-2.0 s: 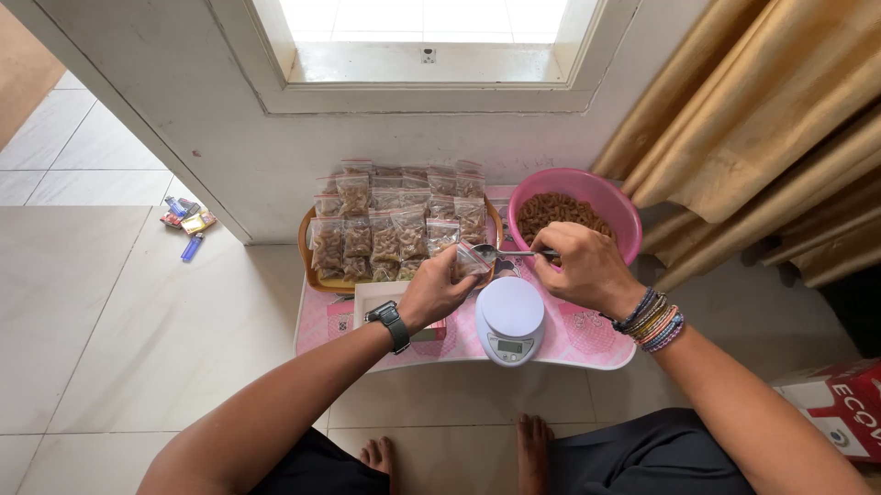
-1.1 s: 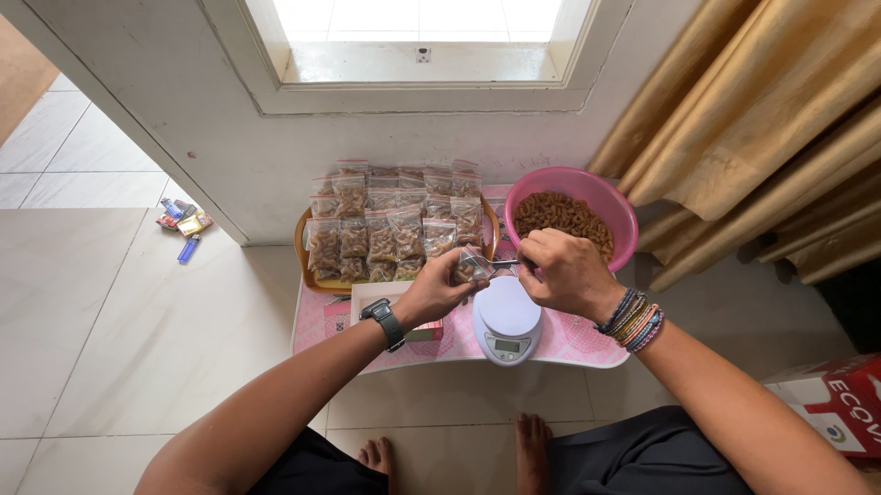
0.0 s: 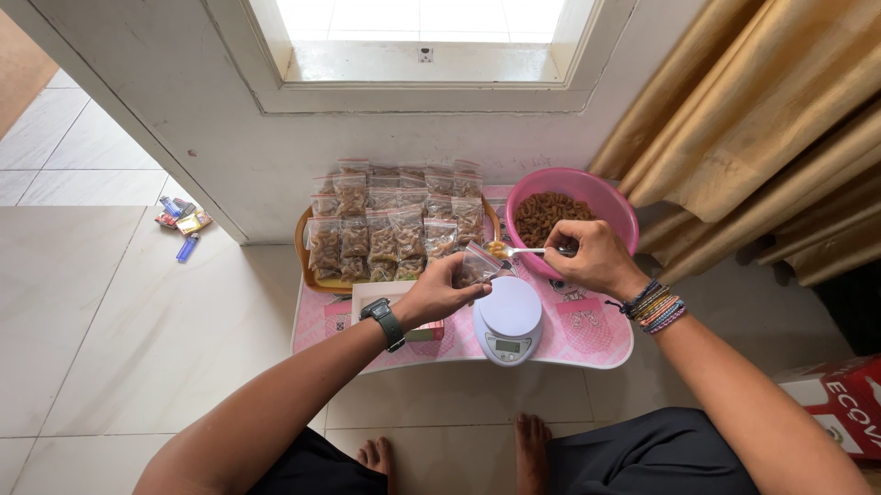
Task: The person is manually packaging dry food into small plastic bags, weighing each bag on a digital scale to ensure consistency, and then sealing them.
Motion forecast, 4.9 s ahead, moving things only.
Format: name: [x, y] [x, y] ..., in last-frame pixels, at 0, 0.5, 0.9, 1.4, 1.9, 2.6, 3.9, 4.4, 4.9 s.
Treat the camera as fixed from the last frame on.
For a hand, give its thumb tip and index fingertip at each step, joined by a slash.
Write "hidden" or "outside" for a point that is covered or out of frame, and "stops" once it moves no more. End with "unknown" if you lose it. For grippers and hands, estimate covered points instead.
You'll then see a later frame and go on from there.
metal spoon: [529, 250] [585, 243] [578, 251] [598, 256] [598, 256] [598, 256] [584, 253] stops
small zip bag of snacks: [476, 268] [473, 255] [476, 264] [491, 277] [512, 300] stops
left hand: [490, 292]/[487, 274] [483, 279]/[483, 254] [486, 282]/[487, 266] [492, 293]/[494, 261] [481, 286]/[481, 243] [481, 284]/[482, 253] [449, 272]/[463, 274] [420, 272]/[423, 277] [424, 271]/[434, 271]
right hand: [549, 254]/[551, 255] [597, 250]/[598, 250] [578, 245]/[580, 236] [506, 276]/[504, 264] [528, 290]/[518, 285] [528, 289]/[520, 280] [583, 260]/[584, 243] [585, 260]/[584, 247] [580, 250]/[577, 238]

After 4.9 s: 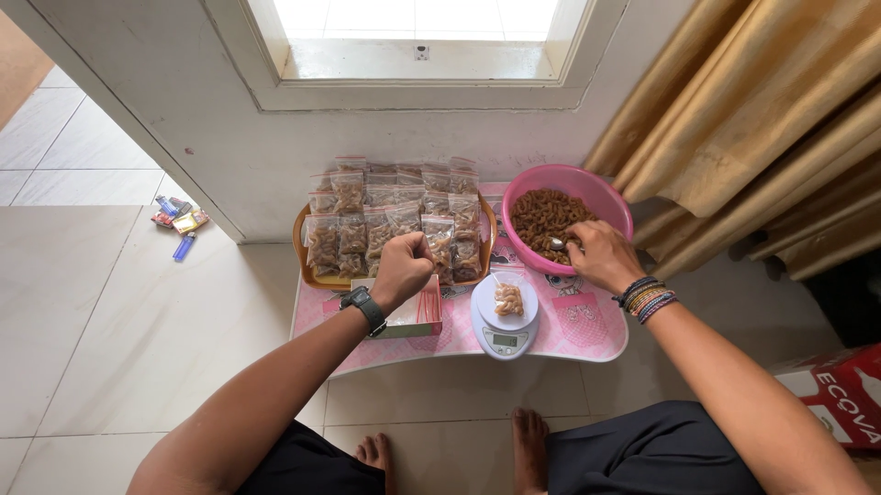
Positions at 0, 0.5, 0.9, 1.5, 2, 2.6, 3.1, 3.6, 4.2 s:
small zip bag of snacks: [508, 297] [506, 296] [506, 296] [479, 272] [480, 273] [477, 277] [479, 280] [481, 284] [484, 290]
left hand: [420, 269]/[430, 269] [429, 268]/[448, 268] [432, 265]/[450, 266] [493, 286]/[489, 240] [489, 278]/[491, 276] [487, 280]/[489, 278] [489, 285]/[491, 284] [491, 287]/[493, 289] [494, 291]/[492, 297]
right hand: [575, 247]/[571, 236] [524, 270]/[507, 259] [517, 271]/[499, 258] [503, 266]/[486, 255] [499, 264]/[498, 250] [501, 270]/[506, 269] [493, 279]/[499, 273] [490, 276]/[493, 275] [478, 278]/[483, 278]

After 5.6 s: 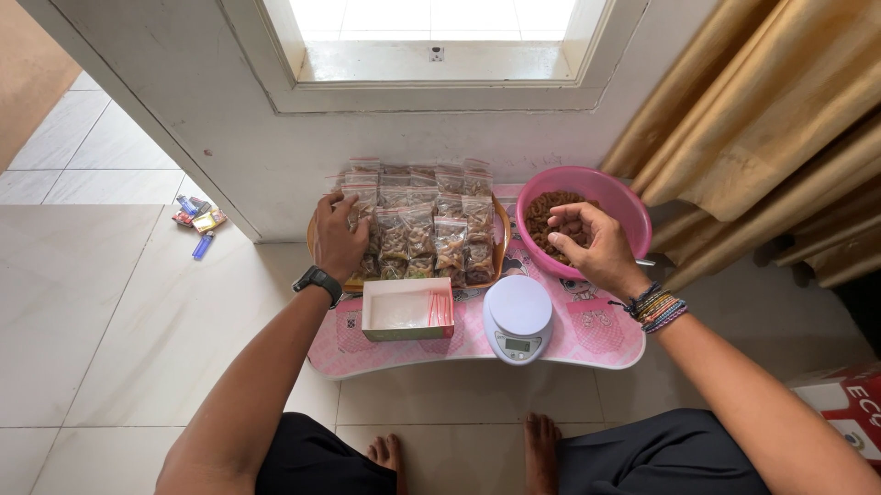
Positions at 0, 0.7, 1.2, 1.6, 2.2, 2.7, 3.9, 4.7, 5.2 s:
metal spoon: [636, 261] [636, 261] [636, 261] [636, 261] [636, 261] [636, 261] [636, 261] [588, 252] [598, 254]
small clear zip bag: hidden hidden hidden [428, 300] [434, 285] [480, 267] [484, 255] [474, 261] [478, 265]
left hand: [365, 215]/[354, 194] [380, 228]/[366, 203] [418, 251]/[421, 236] [430, 308]/[412, 302] [434, 282]/[425, 294] [488, 252]/[492, 263] [499, 276]/[491, 225] [492, 278]/[481, 240] [496, 283]/[483, 243]
right hand: [553, 238]/[553, 213] [558, 236]/[558, 211] [567, 232]/[566, 209] [572, 226]/[572, 204] [554, 237]/[551, 225] [488, 268]/[485, 251] [505, 256]/[495, 251] [576, 242]/[579, 236] [602, 260]/[600, 259]

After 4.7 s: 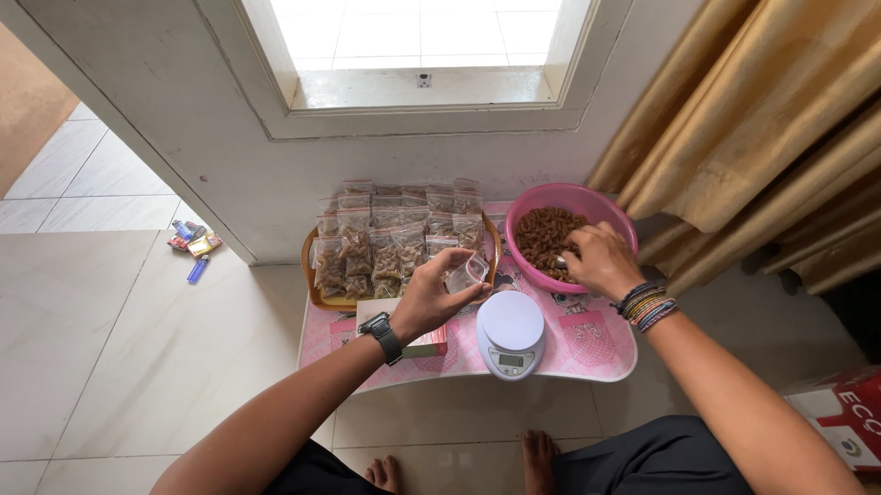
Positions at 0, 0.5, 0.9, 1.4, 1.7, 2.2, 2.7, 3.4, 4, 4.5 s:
metal spoon: [575, 264] [587, 266] [574, 265] [569, 252] [540, 260] [519, 258] [590, 268] [580, 258] [527, 276] [546, 241]
left hand: [485, 291]/[474, 254] [489, 296]/[475, 258] [491, 299]/[477, 261] [490, 295]/[474, 261] [491, 296]/[474, 264] [488, 296]/[474, 265] [486, 295]/[470, 261] [487, 296]/[473, 264] [494, 304]/[479, 269] [491, 304]/[479, 271]
right hand: [568, 254]/[570, 248] [594, 272]/[592, 270] [583, 269]/[578, 270] [594, 260]/[585, 257] [563, 264]/[553, 261] [547, 265]/[538, 260] [602, 273]/[602, 274] [594, 262]/[590, 261] [545, 275]/[544, 275] [571, 247]/[567, 246]

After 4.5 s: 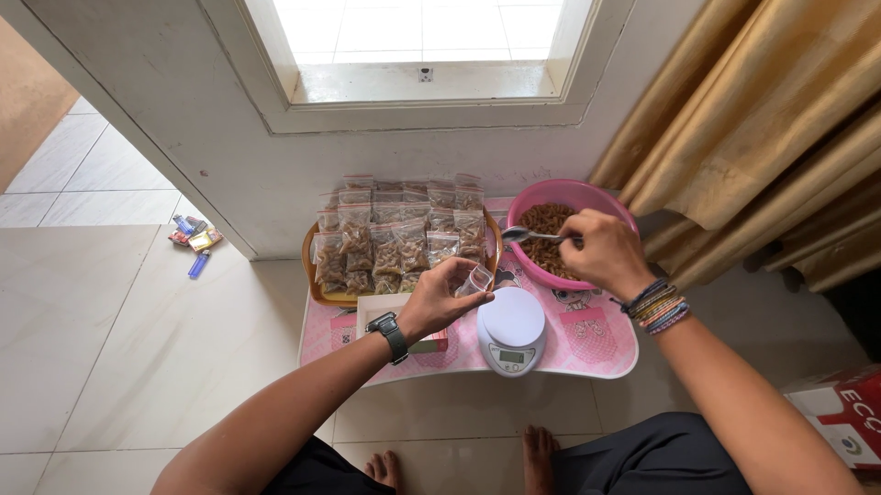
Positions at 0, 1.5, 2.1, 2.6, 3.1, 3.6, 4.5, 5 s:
metal spoon: [544, 237] [551, 253] [519, 268] [609, 246] [580, 262] [582, 251] [514, 267] [602, 262]
left hand: [490, 300]/[477, 267] [487, 297]/[474, 267] [491, 300]/[479, 268] [483, 296]/[472, 265] [483, 298]/[471, 266] [484, 297]/[471, 265] [491, 300]/[479, 271] [484, 273]/[472, 248]
right hand: [570, 243]/[565, 241] [570, 258]/[565, 257] [537, 269]/[541, 271] [623, 247]/[622, 245] [596, 261]/[596, 264] [598, 254]/[597, 255] [529, 263]/[539, 266] [614, 258]/[614, 256]

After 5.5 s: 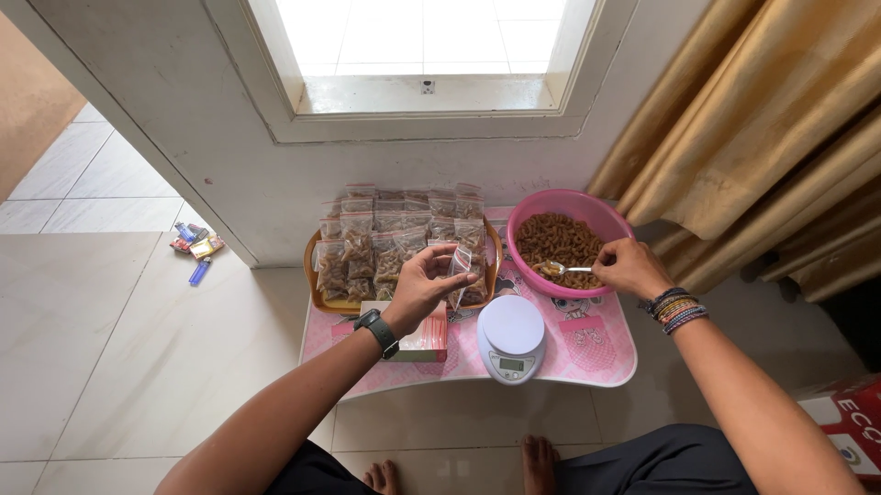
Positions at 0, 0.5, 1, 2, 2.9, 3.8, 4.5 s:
metal spoon: [580, 269] [558, 252] [518, 252] [577, 267] [516, 264] [580, 273] [559, 256]
small clear zip bag: [458, 272] [470, 277] [474, 281] stops
left hand: [480, 280]/[462, 246] [488, 288]/[476, 257] [493, 288]/[479, 261] [484, 298]/[477, 266] [493, 298]/[482, 269] [487, 289]/[476, 263] [489, 293]/[477, 264]
right hand: [596, 267]/[598, 273] [580, 257]/[577, 256] [546, 259]/[539, 256] [596, 269]/[595, 270] [542, 268]/[538, 268] [596, 272]/[598, 277] [581, 260]/[579, 260]

